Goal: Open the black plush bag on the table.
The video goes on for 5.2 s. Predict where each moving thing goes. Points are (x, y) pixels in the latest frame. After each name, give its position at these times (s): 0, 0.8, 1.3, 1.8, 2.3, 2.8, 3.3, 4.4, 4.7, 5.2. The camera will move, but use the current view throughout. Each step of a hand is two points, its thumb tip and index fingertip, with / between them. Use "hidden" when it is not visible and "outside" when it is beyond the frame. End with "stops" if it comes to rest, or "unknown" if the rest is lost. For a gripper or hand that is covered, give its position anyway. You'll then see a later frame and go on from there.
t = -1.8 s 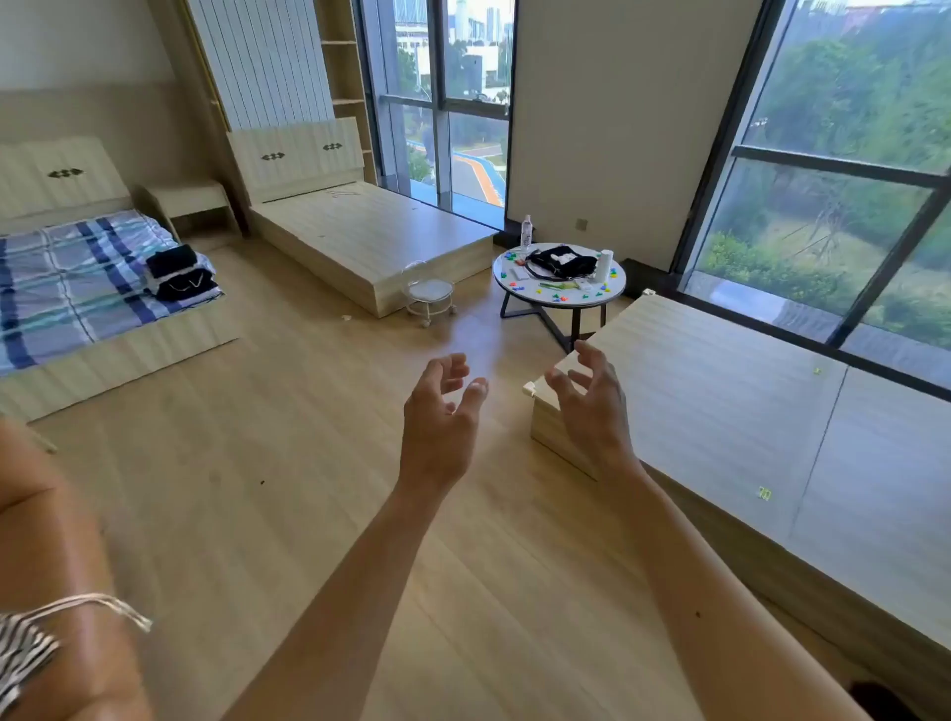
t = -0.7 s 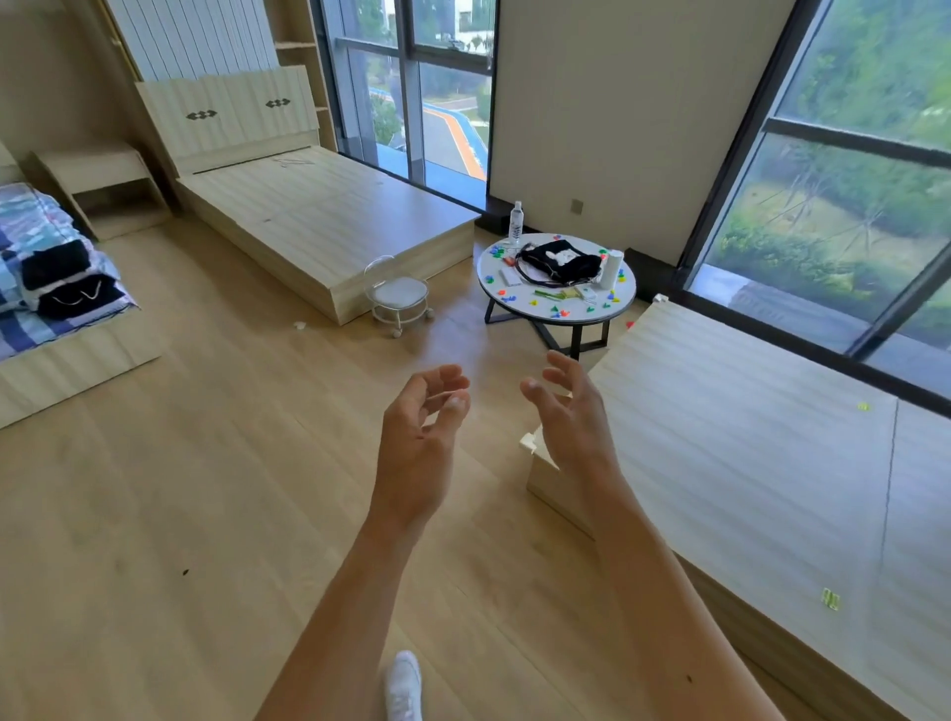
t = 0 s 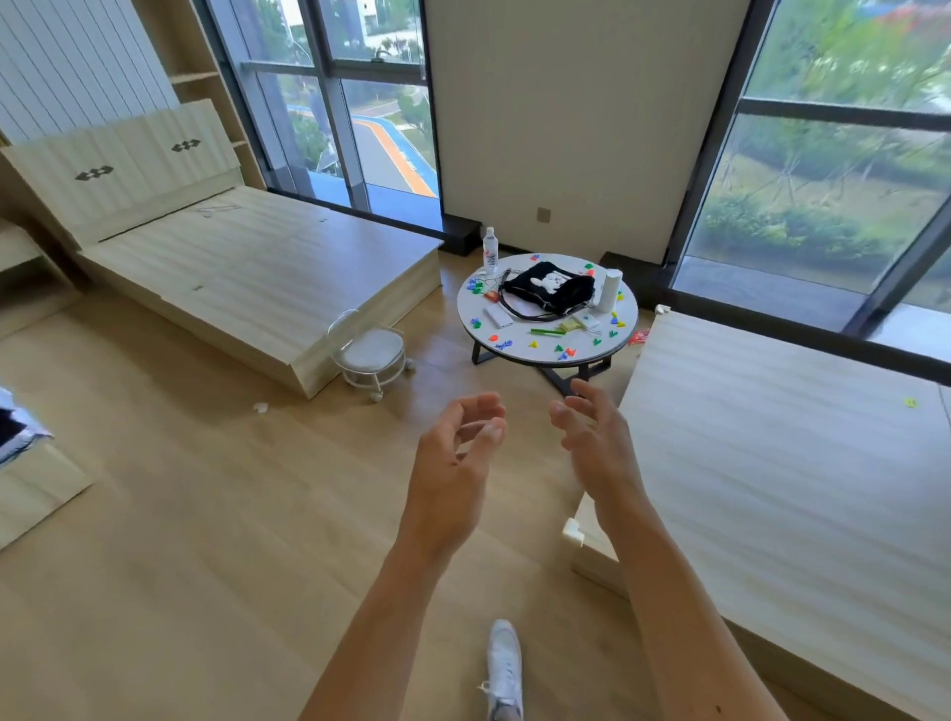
left hand: (498, 422)/(507, 402) (469, 213)/(477, 211) (483, 180)/(488, 181) (518, 173)/(522, 172) (529, 206)/(533, 210) (538, 268)/(541, 271) (546, 304)/(542, 303) (549, 297)/(549, 297) (543, 294)/(542, 295) (509, 285)/(509, 285)
right hand: (553, 402)/(569, 379) (503, 242)/(516, 239) (506, 207)/(516, 206) (529, 193)/(536, 196) (538, 218)/(545, 222) (544, 278)/(551, 273) (549, 303)/(550, 291) (549, 301)/(550, 297) (554, 301)/(553, 299) (558, 301)/(556, 299)

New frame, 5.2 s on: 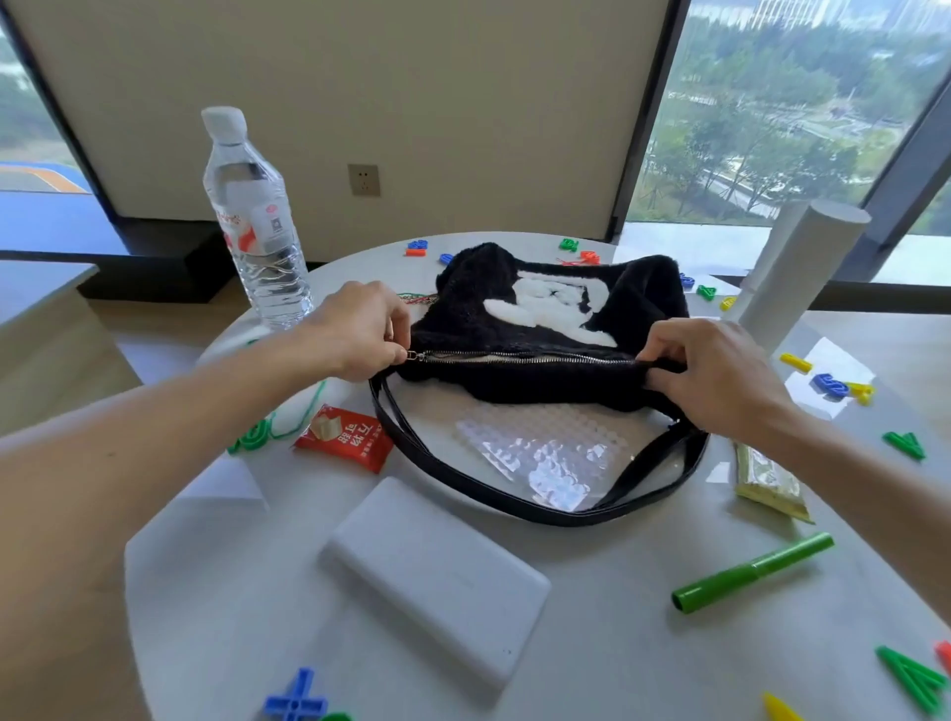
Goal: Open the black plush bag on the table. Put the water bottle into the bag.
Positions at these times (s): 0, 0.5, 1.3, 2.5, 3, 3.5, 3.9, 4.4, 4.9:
black plush bag: (547, 324) (549, 322) (552, 340) hidden (565, 348) (531, 355) (531, 325) (527, 302) (543, 319)
clear water bottle: (257, 223) (257, 223) (257, 223) (269, 207) (542, 158) (559, 294) (539, 291) hidden hidden
left hand: (400, 358)/(403, 357) (481, 341)/(494, 343) (481, 315)/(493, 297) unknown
right hand: (644, 373)/(644, 369) (592, 398)/(591, 367) (585, 290)/(590, 284) (236, 220)/(285, 179) (505, 195)/(577, 99) (524, 339)/(574, 246) (573, 317)/(561, 282) (545, 301)/(536, 251) (552, 344)/(567, 348)

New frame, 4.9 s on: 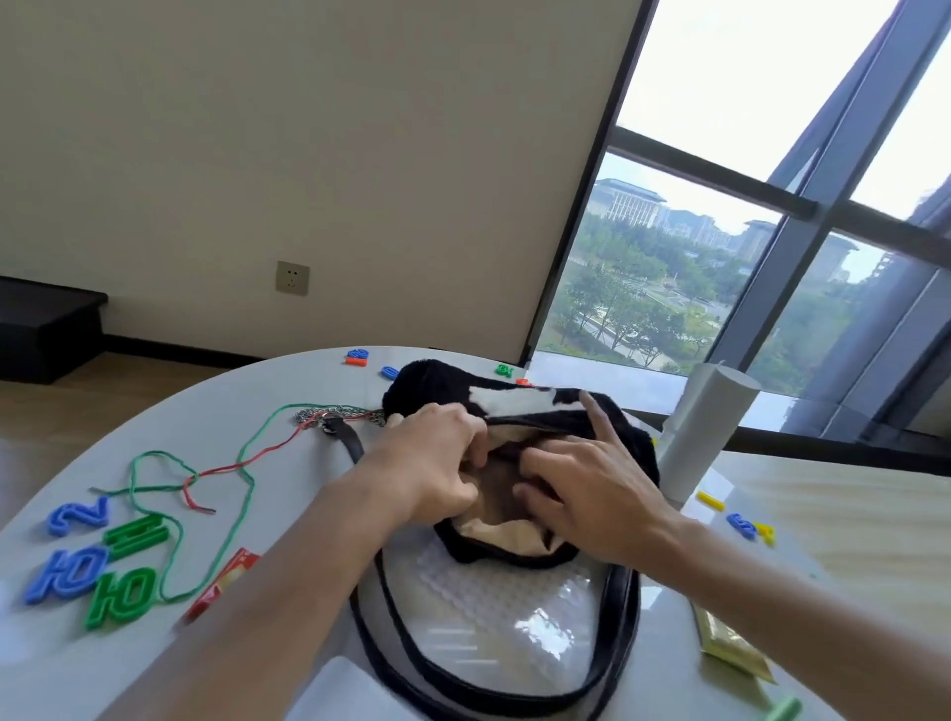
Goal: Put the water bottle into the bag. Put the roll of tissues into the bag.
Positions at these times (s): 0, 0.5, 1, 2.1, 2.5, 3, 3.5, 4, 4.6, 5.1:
black plush bag: (517, 453) (544, 465) (558, 471) (553, 463) (553, 463) (553, 463) (553, 463) (553, 463) (556, 498) (531, 477)
white roll of tissues: (703, 431) (703, 431) (716, 441) (638, 496) (597, 442) (600, 452) (607, 454) (600, 452) (700, 409) (675, 402)
left hand: (474, 484)/(486, 463) (563, 478)/(553, 462) (612, 479)/(607, 454) (612, 350)/(647, 435) (580, 343)/(642, 435) (589, 360)/(634, 415) (616, 393)/(633, 420) (617, 408)/(645, 445) (530, 428)/(551, 444) (464, 463)/(478, 411)
right hand: (524, 481)/(536, 484) (729, 383)/(777, 347) (712, 394)/(749, 381) (746, 397)/(714, 323) (717, 369)/(677, 368) (621, 431)/(603, 422) (644, 422)/(616, 420) (632, 433)/(635, 452) (709, 410)/(691, 368) (648, 450)/(688, 353)

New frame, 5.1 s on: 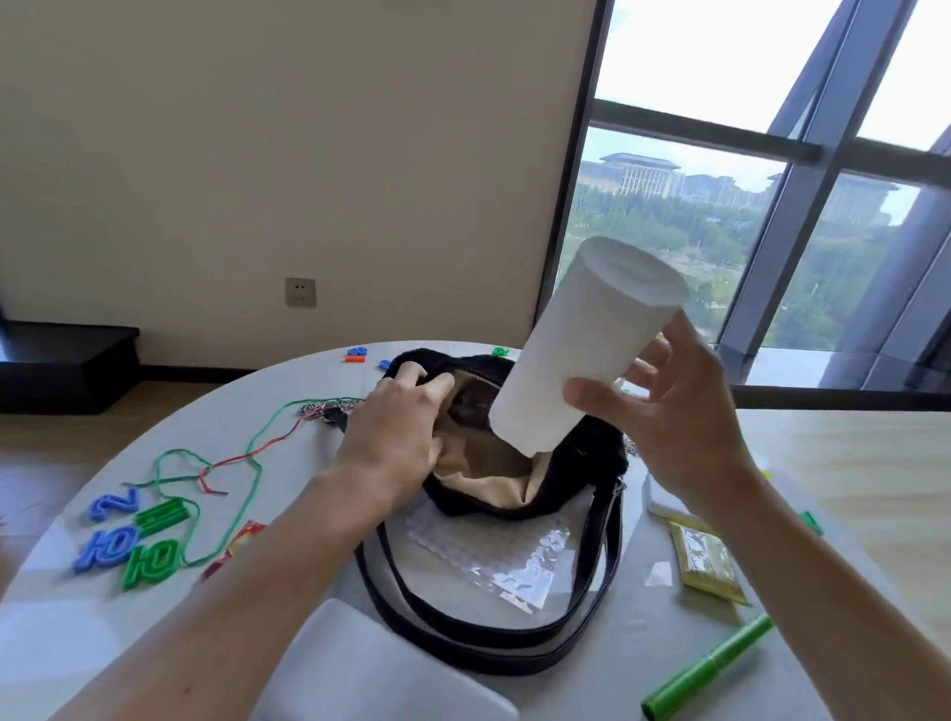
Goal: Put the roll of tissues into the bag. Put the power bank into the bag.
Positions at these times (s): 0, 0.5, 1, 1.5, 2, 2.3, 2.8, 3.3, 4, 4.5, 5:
black plush bag: (498, 439) (494, 414) (475, 398) (485, 424) (510, 428) (510, 428) (510, 428) (504, 440) (493, 443) (494, 430) (483, 428)
white roll of tissues: (584, 345) (482, 388) hidden hidden hidden hidden hidden hidden hidden hidden hidden
small white power bank with green sticker: (676, 505) (676, 505) (676, 505) (676, 505) (676, 505) (689, 512) (651, 507) outside outside (521, 565) (473, 425)
large flat white power bank: (371, 669) (371, 669) (371, 669) (371, 669) (371, 669) (371, 669) (371, 669) (371, 669) (323, 705) (521, 527) (453, 425)
left hand: (440, 434)/(449, 386) (461, 412)/(467, 332) (439, 390)/(476, 308) (441, 435)/(459, 384) (539, 486)/(558, 465) (528, 500)/(546, 478) (513, 497)/(527, 497) (462, 438)/(490, 455) (455, 436)/(474, 450) (444, 451)/(450, 439) (422, 437)/(445, 375)
right hand: (569, 392)/(611, 303) (515, 402)/(508, 356) (504, 356)/(496, 340) (505, 407)/(501, 409) (689, 494)/(711, 483) (715, 528)/(707, 504) (670, 514)/(693, 482) outside outside (559, 637)/(614, 533) (496, 447)/(489, 407)

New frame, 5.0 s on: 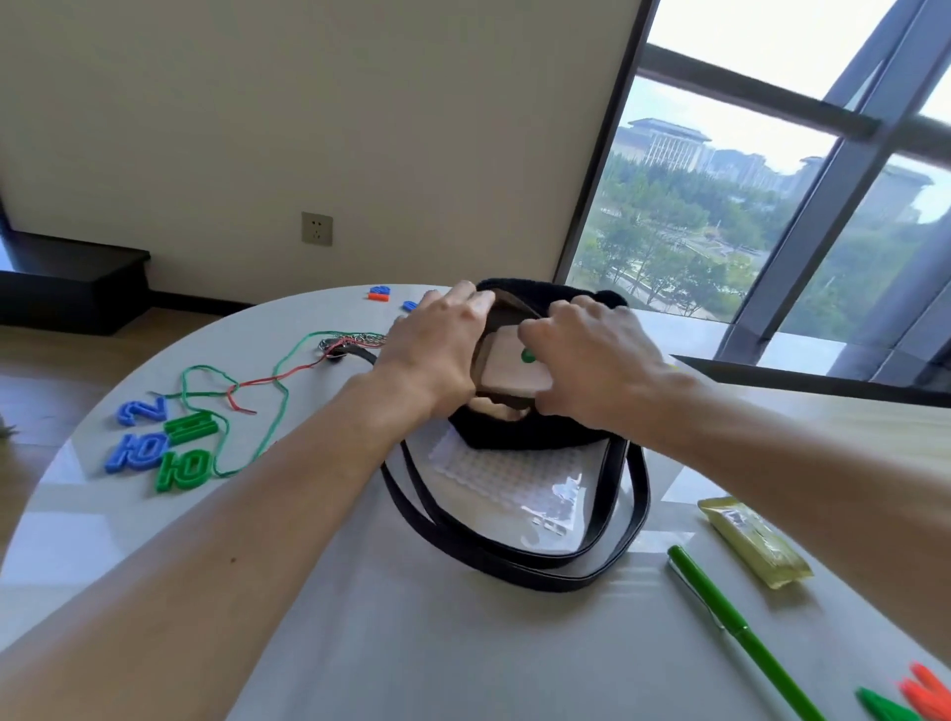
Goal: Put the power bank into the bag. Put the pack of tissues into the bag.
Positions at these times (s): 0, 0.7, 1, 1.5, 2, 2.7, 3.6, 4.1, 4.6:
small white power bank with green sticker: (520, 360) (491, 376) (496, 381) (507, 393) stops
clear-wrapped pack of tissues: (513, 479) (513, 479) (513, 479) (513, 479) (513, 488) (672, 377) (505, 363) hidden hidden
left hand: (457, 371)/(485, 310) (460, 384)/(487, 317) (471, 407)/(482, 323) (482, 471)/(501, 463) (483, 509)/(509, 481) (483, 370)/(480, 363) (464, 348)/(497, 285) (474, 352)/(504, 286) (480, 412)/(495, 382)
right hand: (533, 389)/(529, 348) (496, 407)/(503, 387) (533, 375)/(542, 375) (527, 552)/(554, 497) (561, 490)/(567, 497) (706, 371)/(726, 305) (506, 356)/(514, 323) (486, 339)/(467, 335) (685, 464)/(705, 468)

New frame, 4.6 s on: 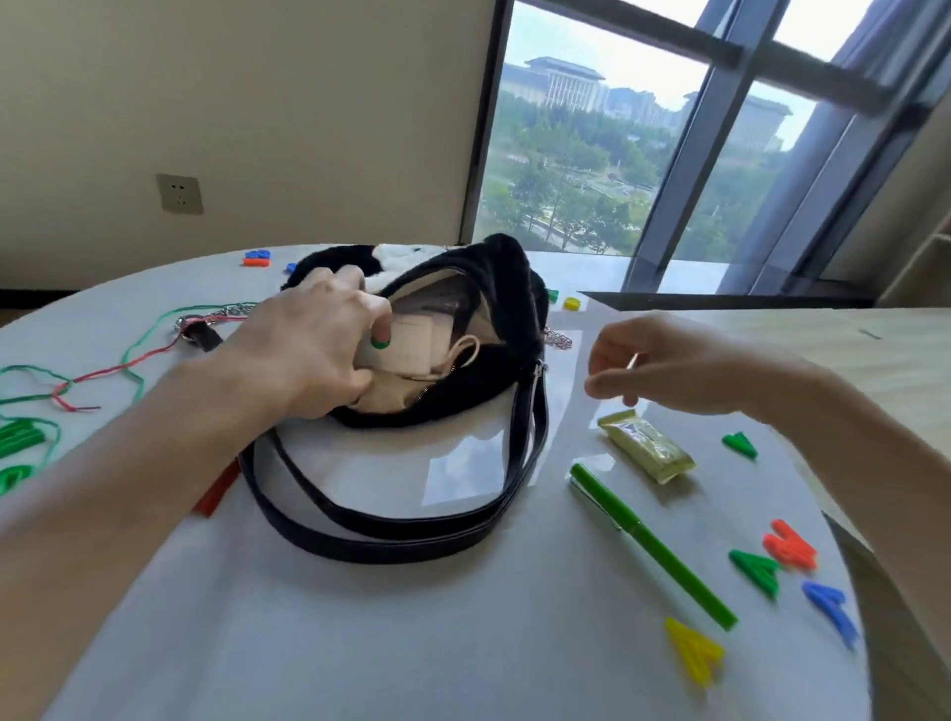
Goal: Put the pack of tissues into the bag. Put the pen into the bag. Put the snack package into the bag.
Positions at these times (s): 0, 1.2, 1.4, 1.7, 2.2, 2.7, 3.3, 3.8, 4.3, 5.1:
black plush bag: (423, 330) (415, 334) (409, 334) (401, 331) (415, 337) stops
green pen: (652, 546) (510, 293) (448, 297) (454, 318) (462, 346) (462, 346) (462, 346) (462, 346) (462, 346) hidden
gold snack package: (646, 444) (646, 444) (646, 444) (646, 444) (646, 444) (665, 462) (555, 408) hidden (517, 223) hidden
red snack package: (217, 489) (217, 489) (217, 489) (217, 489) (217, 489) (217, 489) (159, 438) (475, 333) (459, 329) (445, 325)
left hand: (375, 370)/(388, 336) (355, 356)/(370, 318) (349, 349)/(359, 294) (357, 353)/(367, 286) (241, 283)/(297, 277) (212, 352)/(248, 363) (179, 483)/(190, 423) (488, 264)/(503, 293) (481, 232)/(463, 224) (356, 326)/(378, 272)
right hand: (582, 390)/(601, 391) (512, 280)/(542, 231) (455, 298)/(454, 265) (489, 323)/(453, 302) (542, 337)/(561, 340) (624, 488)/(644, 431) (530, 421)/(547, 385) (471, 300)/(498, 279) (546, 263)/(595, 214) (469, 306)/(450, 307)

